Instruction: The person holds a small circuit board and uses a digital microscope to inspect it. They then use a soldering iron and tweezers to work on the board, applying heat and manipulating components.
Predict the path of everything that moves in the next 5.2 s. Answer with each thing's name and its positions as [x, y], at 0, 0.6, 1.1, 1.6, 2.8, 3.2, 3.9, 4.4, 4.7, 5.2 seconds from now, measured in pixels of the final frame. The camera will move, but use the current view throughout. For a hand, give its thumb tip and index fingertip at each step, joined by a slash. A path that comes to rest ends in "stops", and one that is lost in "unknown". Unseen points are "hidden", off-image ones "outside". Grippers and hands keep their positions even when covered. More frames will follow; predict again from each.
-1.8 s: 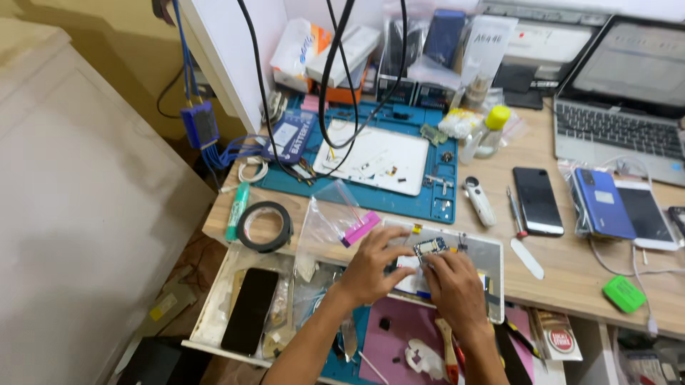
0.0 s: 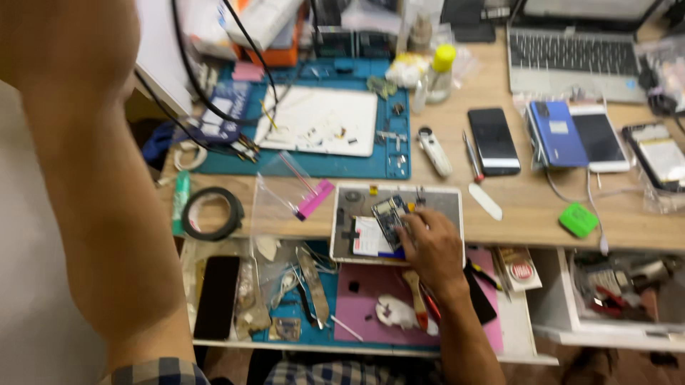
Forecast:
small blue circuit board: [393, 219] [394, 218] [398, 216] [380, 240] [360, 237] [360, 237] [371, 234] stops
right hand: [397, 227]/[403, 219] [387, 234]/[411, 202] [395, 229]/[411, 196] [388, 242]/[404, 200] [366, 257]/[381, 226] [365, 257]/[382, 229] [389, 234]/[384, 236] [393, 230]/[389, 212] stops

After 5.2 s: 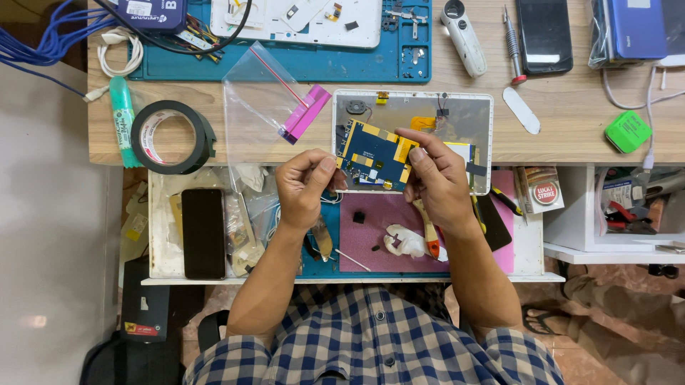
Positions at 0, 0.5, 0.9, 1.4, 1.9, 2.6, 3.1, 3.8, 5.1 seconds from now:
small blue circuit board: [378, 156] [377, 157] [375, 158] [375, 158] [374, 158] [374, 158] [357, 169] [356, 173] [339, 184]
white handheld magnifier microscope: [464, 38] [464, 38] [464, 38] [464, 38] [464, 38] [464, 38] [464, 38] [464, 38] [389, 168]
left hand: [331, 160]/[338, 167] [331, 162]/[339, 168] [331, 161]/[338, 166] [331, 162]/[337, 166] [330, 162]/[336, 167] [328, 161]/[336, 166] [321, 157]/[333, 148] [320, 157]/[334, 154] [342, 170]/[350, 173]
right hand: [414, 151]/[399, 127] [413, 152]/[399, 129] [413, 154]/[399, 130] [413, 154]/[398, 130] [410, 156]/[396, 134] [408, 159]/[396, 137] [374, 194]/[375, 151] [368, 203]/[367, 155] [384, 175]/[392, 134]

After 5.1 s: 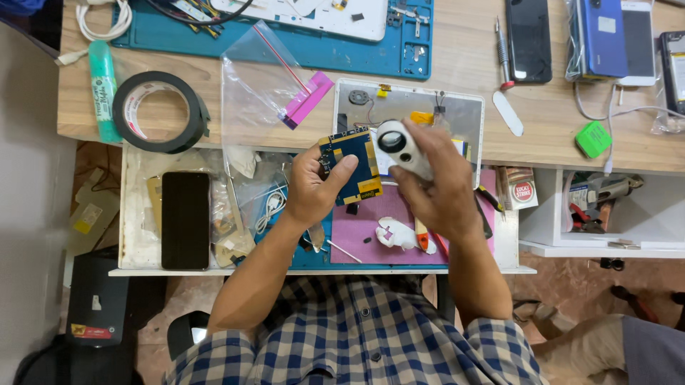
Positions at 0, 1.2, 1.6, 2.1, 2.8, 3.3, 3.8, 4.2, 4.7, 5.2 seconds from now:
small blue circuit board: [351, 167] [360, 174] [361, 174] [360, 173] [360, 173] [360, 174] stops
white handheld magnifier microscope: [407, 151] [394, 169] [395, 169] [396, 169] [396, 170] [396, 170] [396, 170] [424, 159] [446, 150] [429, 151]
left hand: [356, 152]/[362, 156] [369, 161]/[368, 169] [368, 160]/[368, 169] [369, 161]/[369, 169] [367, 164]/[369, 169] [369, 164]/[369, 169] [370, 163]/[370, 169] [367, 163]/[372, 166] [370, 166]/[374, 166] [373, 170]/[373, 172]
right hand: [395, 160]/[410, 118] [378, 181]/[399, 155] [380, 181]/[402, 155] [379, 182]/[400, 156] [382, 182]/[401, 155] [380, 182]/[400, 156] [381, 180]/[401, 155] [404, 165]/[429, 133] [450, 146]/[437, 125] [426, 145]/[423, 120]

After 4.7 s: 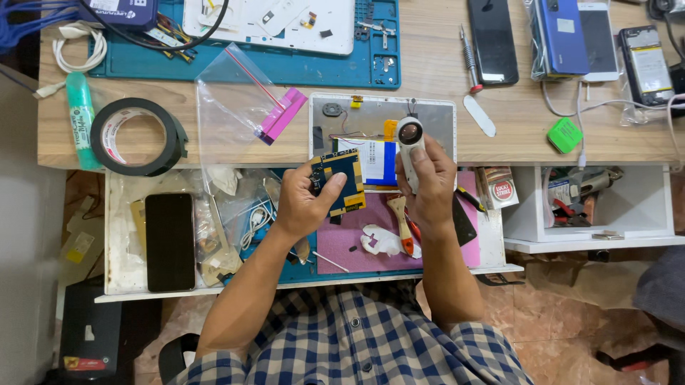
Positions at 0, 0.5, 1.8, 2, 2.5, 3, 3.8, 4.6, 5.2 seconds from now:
small blue circuit board: [338, 183] [338, 186] [325, 181] [317, 181] [311, 176] [317, 170] [340, 182] [348, 181] [338, 187]
white handheld magnifier microscope: [412, 153] [398, 153] [396, 175] [401, 163] [422, 119] [428, 52] [420, 45] stops
left hand: [343, 174]/[348, 174] [346, 177]/[348, 180] [325, 167]/[331, 175] [316, 166]/[323, 174] [309, 161]/[318, 168] [316, 167]/[321, 164] [340, 168]/[347, 173] [329, 165]/[333, 157] [330, 168]/[332, 160]
right hand: [419, 149]/[406, 130] [397, 150]/[393, 126] [395, 175]/[408, 152] [396, 164]/[425, 139] [414, 129]/[436, 104] [423, 58]/[439, 40] [368, 177]/[359, 139] [373, 181]/[365, 159] [427, 77]/[437, 53]

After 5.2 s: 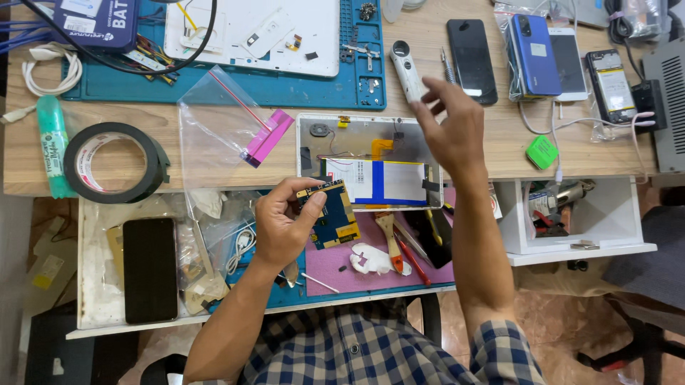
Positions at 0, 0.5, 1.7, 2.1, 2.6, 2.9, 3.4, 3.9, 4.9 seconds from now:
small blue circuit board: [329, 214] [328, 216] [352, 201] [351, 206] stops
left hand: [321, 195]/[322, 187] [319, 197]/[321, 188] [319, 192]/[324, 189] [320, 194]/[326, 193] [318, 194]/[324, 196] [318, 196]/[323, 198] stops
right hand: [412, 105]/[421, 81] [401, 81]/[407, 64] [354, 230]/[377, 184] [356, 239]/[379, 192] [353, 242]/[376, 200] [351, 238]/[370, 206] [351, 239]/[368, 213] stops

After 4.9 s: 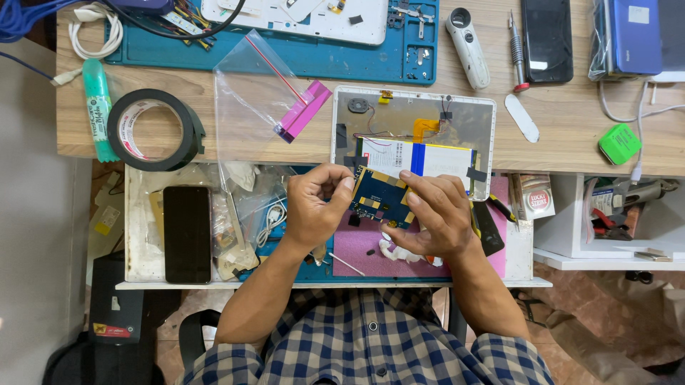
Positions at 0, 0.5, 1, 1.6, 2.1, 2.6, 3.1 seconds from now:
small blue circuit board: [383, 198] [385, 191] [442, 127] [433, 130] [431, 132] [410, 147] [405, 154]
left hand: [350, 178]/[356, 186] [344, 176]/[351, 177] [363, 136]/[367, 128] [369, 138]/[373, 131] stops
right hand: [381, 226]/[402, 201] [412, 199]/[418, 162] [463, 146]/[459, 146] [449, 156]/[446, 149] [440, 157]/[442, 151] [401, 181]/[404, 173] [388, 192]/[397, 172]

